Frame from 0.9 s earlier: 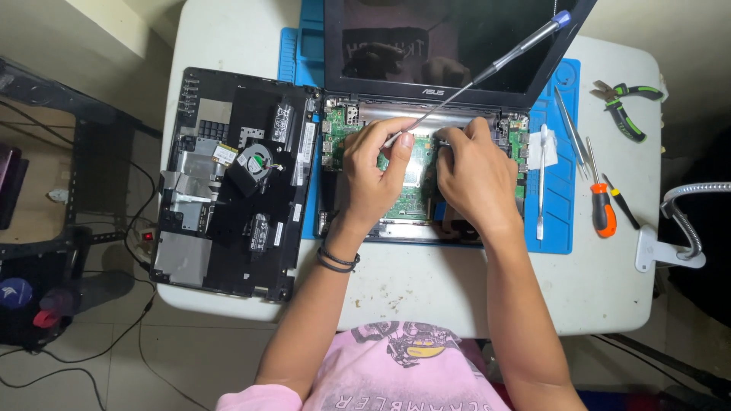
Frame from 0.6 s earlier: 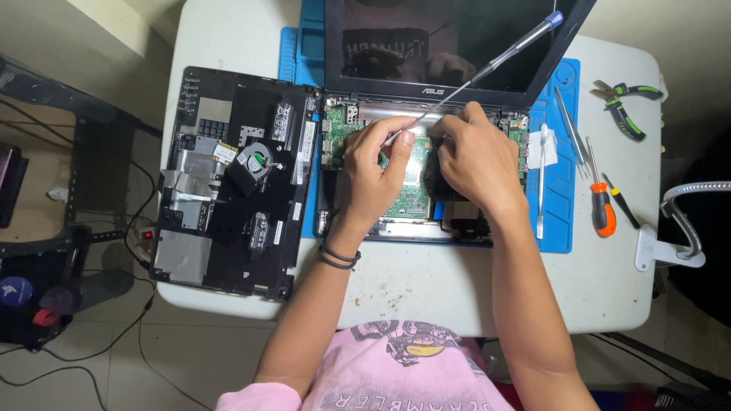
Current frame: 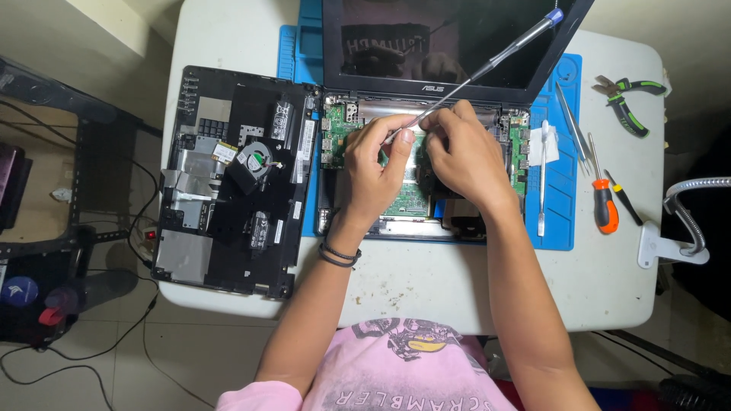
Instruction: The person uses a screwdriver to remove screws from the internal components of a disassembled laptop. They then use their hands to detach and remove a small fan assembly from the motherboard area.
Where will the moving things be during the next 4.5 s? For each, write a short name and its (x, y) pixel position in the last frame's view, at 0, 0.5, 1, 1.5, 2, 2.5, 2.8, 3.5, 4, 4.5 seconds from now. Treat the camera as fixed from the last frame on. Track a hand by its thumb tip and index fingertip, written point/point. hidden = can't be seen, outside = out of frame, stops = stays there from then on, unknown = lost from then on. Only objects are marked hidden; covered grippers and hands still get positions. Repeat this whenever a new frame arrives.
long screwdriver with blue-capped dark handle: (474, 78) (470, 75) (496, 96) (479, 140) (447, 146) (441, 157) (442, 157) (452, 164) (448, 165) (444, 170)
left hand: (406, 128)/(416, 116) (402, 127)/(413, 115) (424, 141)/(433, 129) (425, 155)/(432, 144) (343, 155)/(368, 147) (326, 154)/(364, 163) (322, 143)/(363, 167) (369, 160)/(379, 156) (430, 232)/(426, 214) (346, 179)/(361, 176)
right hand: (436, 136)/(424, 130) (434, 128)/(425, 132) (486, 152)/(475, 144) (496, 137)/(483, 140) (445, 178)/(444, 177) (443, 185)/(438, 179) (449, 185)/(441, 178) (476, 178)/(469, 171) (464, 179)/(464, 173) (379, 209)/(376, 203)

